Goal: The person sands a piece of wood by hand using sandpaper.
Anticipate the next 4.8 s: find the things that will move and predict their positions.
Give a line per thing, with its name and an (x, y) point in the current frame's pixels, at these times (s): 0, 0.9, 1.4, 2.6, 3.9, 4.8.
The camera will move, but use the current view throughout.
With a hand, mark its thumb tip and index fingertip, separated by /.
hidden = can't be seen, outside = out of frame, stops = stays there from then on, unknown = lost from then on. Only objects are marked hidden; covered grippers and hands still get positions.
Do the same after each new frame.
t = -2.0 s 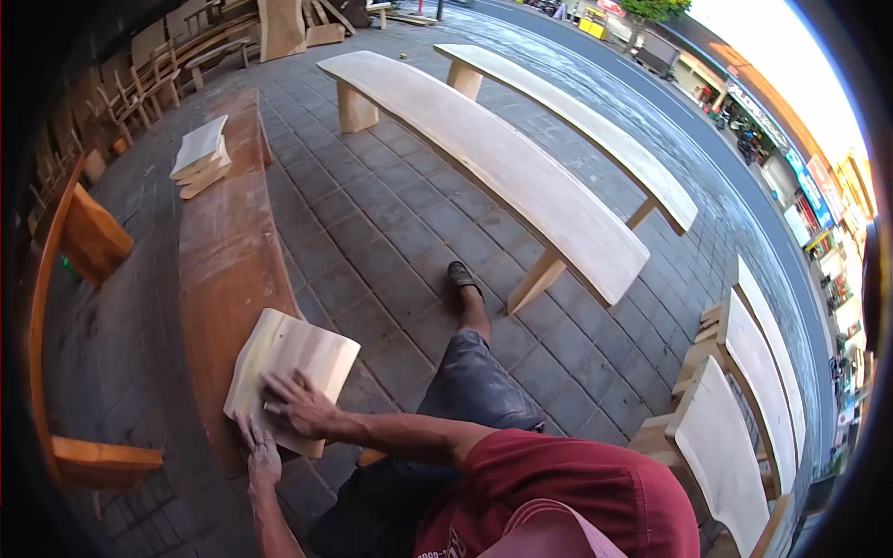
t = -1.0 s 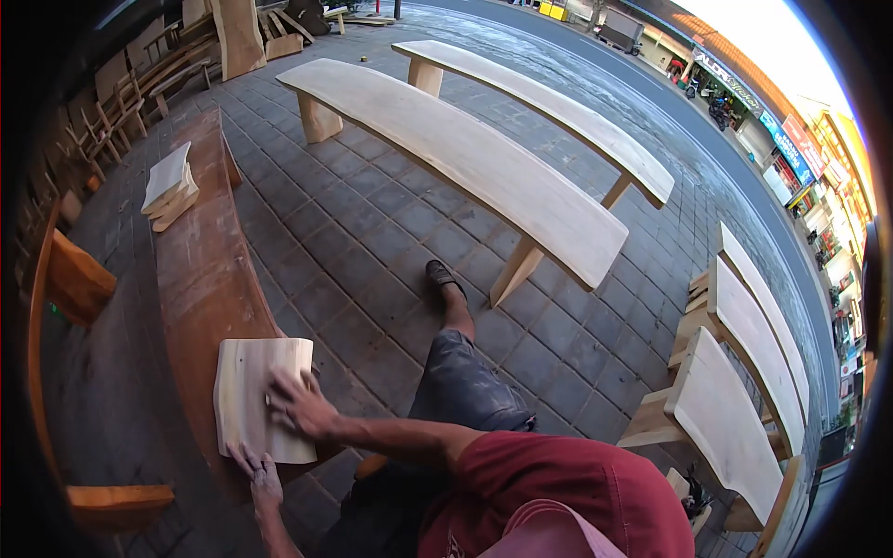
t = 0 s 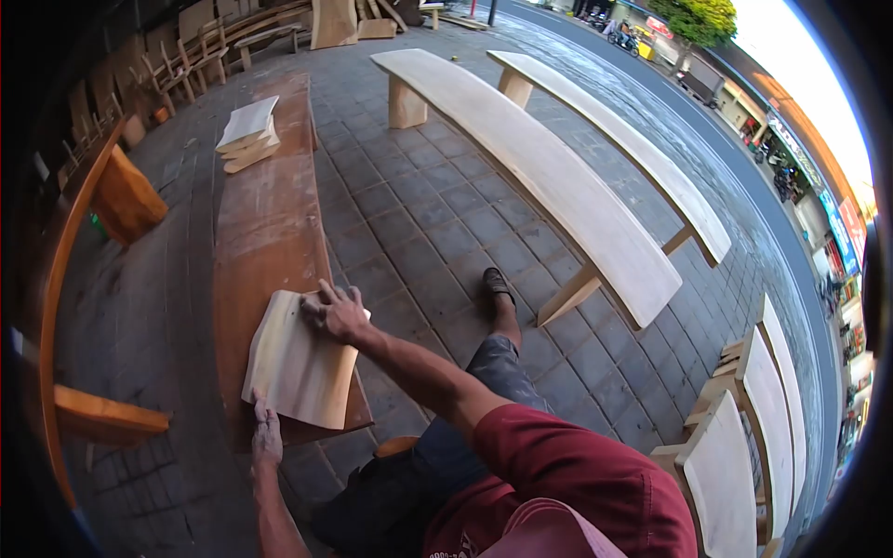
small piece of sandpaper: (310, 312) (293, 374) (286, 409) (309, 391) hidden (358, 301)
left hand: (275, 416)/(260, 395) (268, 411)/(257, 390) (274, 418)/(256, 391) (284, 417)/(252, 388) (312, 417)/(280, 390) (316, 423)/(281, 389)
right hand: (311, 324)/(304, 307) (306, 431)/(291, 419) (301, 419)/(283, 401) (322, 399)/(305, 379) (352, 313)/(355, 290) (347, 306)/(356, 290)

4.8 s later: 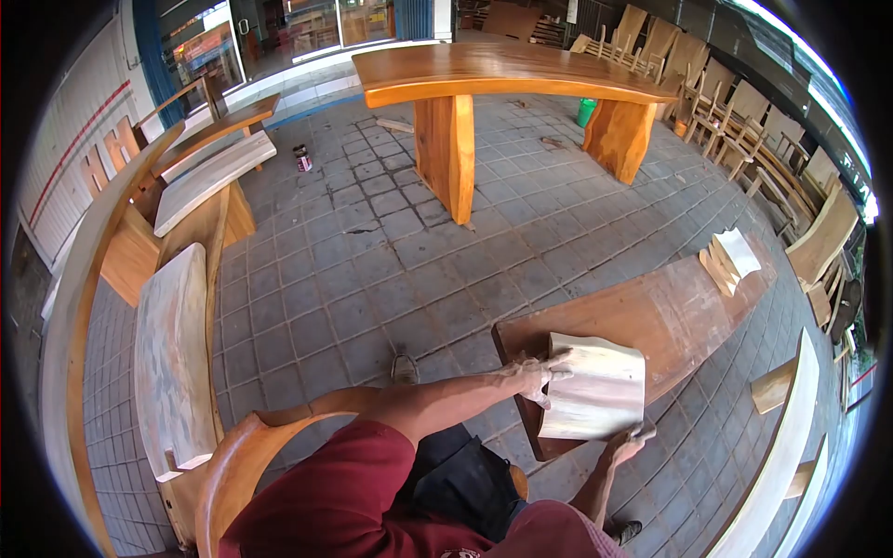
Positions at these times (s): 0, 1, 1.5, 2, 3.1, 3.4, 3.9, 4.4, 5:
pale wooden slab with wavy edge: (593, 388) (590, 405) (589, 406) (586, 405) (591, 407) (587, 403) (589, 409) stops
small piece of sandpaper: (643, 431) hidden hidden (626, 423) hidden hidden hidden (568, 396) (571, 437)
right hand: (642, 424)/(649, 426) (571, 435)/(586, 423) (597, 450)/(614, 432) (614, 429)/(632, 414) (585, 359)/(585, 346) (624, 365)/(622, 363) (593, 372)/(593, 357) (565, 410)/(573, 394) (547, 442)/(557, 420)

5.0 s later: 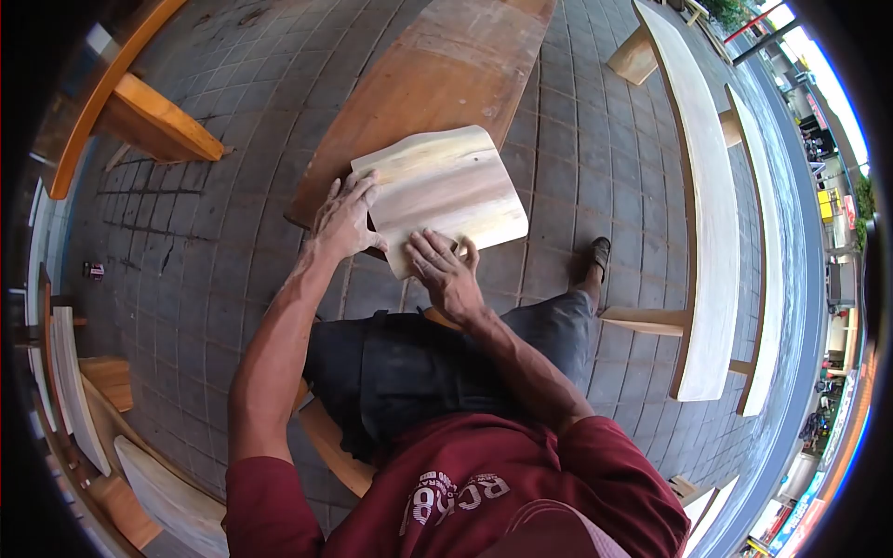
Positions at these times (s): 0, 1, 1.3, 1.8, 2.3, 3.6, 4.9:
pale wooden slab with wavy edge: (441, 197) (442, 201) (446, 172) (453, 184) (494, 180) (497, 180) (483, 181)
small piece of sandpaper: (444, 243) (514, 224) (537, 166) (530, 185) hidden hidden hidden
left hand: (382, 246)/(375, 187) (379, 248)/(382, 184) (400, 229)/(380, 174) (461, 211)/(473, 144) (512, 206)/(508, 153) (537, 181)/(505, 138) (528, 144)/(506, 136)
right hand: (427, 268)/(414, 241) (519, 207)/(513, 212) (513, 167)/(521, 155) (508, 215)/(510, 164) (522, 214)/(557, 184) (566, 186)/(581, 151) (553, 172)/(575, 141)

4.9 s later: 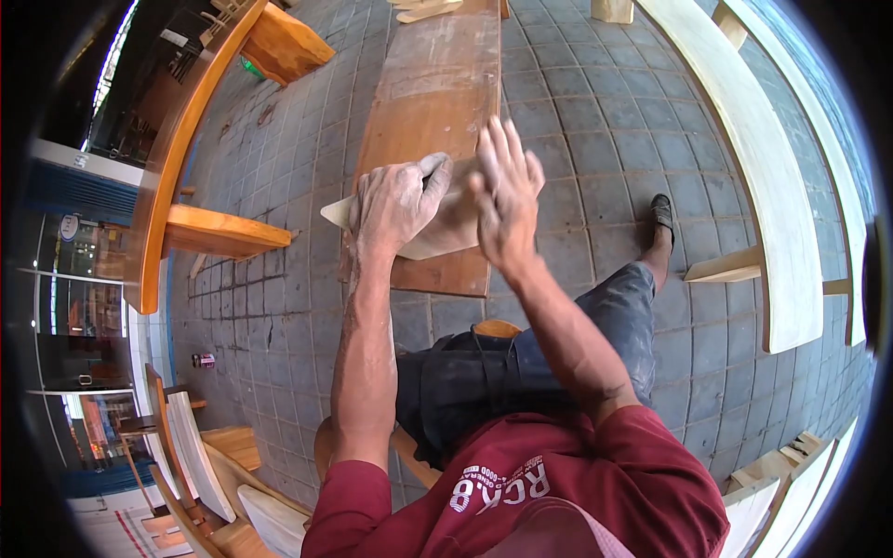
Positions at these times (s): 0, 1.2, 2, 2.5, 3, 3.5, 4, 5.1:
right hand: (477, 177)/(484, 138) (510, 204)/(510, 182) (513, 204)/(500, 189) (518, 216)/(511, 209) (498, 230)/(514, 204) (489, 235)/(509, 208) (478, 225)/(501, 193) (470, 200)/(482, 167)

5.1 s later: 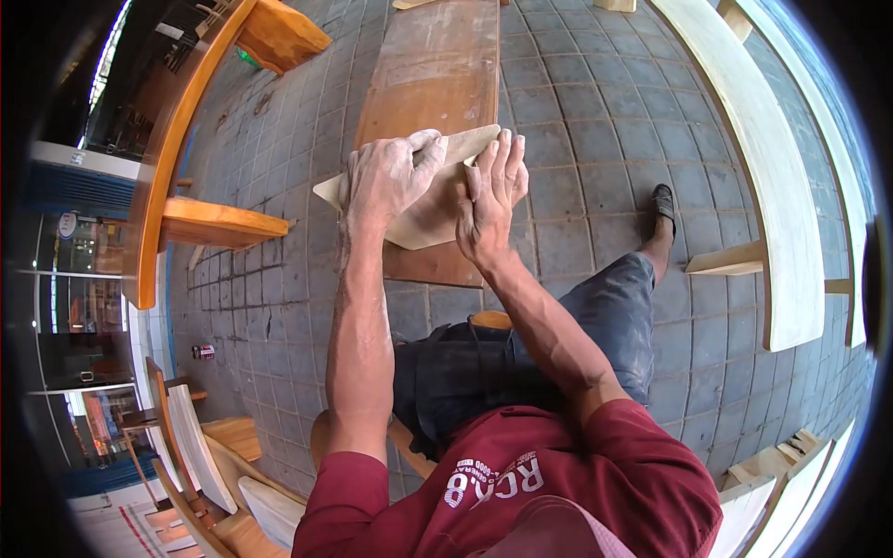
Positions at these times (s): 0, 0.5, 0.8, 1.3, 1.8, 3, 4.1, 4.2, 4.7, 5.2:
pale wooden slab with wavy edge: (421, 191) (427, 181) (432, 182) (436, 194) (437, 195) (400, 235) (390, 248) (387, 258) (384, 260) (382, 265)
small piece of sandpaper: (470, 166) hidden hidden hidden hidden (487, 267) (395, 286) (431, 263) hidden hidden
left hand: (442, 142)/(428, 139) (437, 118)/(421, 120) (437, 126)/(422, 126) (442, 152)/(431, 145) (446, 150)/(437, 142) (350, 175)/(329, 158) (333, 201)/(313, 175) (330, 206)/(310, 179) (324, 214)/(305, 189) (322, 207)/(308, 192)
right hand: (465, 190)/(477, 156) (472, 202)/(489, 169) (504, 204)/(506, 187) (507, 178)/(487, 172) (497, 195)/(492, 183) (469, 290)/(462, 256) (408, 303)/(388, 280) (428, 273)/(417, 258) (420, 242)/(414, 227) (353, 202)/(348, 193)

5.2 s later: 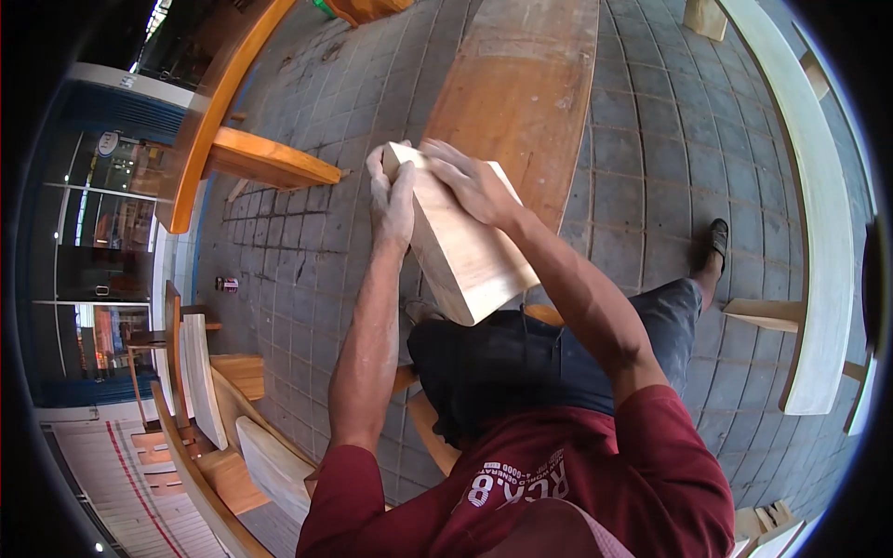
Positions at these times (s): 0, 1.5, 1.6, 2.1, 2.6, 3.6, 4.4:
pale wooden slab with wavy edge: (458, 234) (460, 229) (461, 225) (461, 229) (458, 226) (466, 217) (500, 203)
small piece of sandpaper: hidden hidden hidden (462, 196) (484, 239) (497, 234) (533, 163)
left hand: (407, 160)/(391, 141) (406, 153)/(382, 137) (401, 152)/(381, 136) (398, 152)/(398, 138) (403, 155)/(397, 145) (428, 137)/(418, 118) (493, 122)/(497, 97)
right hand: (441, 163)/(433, 152) (436, 155)/(420, 143) (464, 157)/(457, 147) (462, 203)/(451, 182) (484, 254)/(471, 225) (487, 249)/(487, 217) (534, 185)/(538, 166)

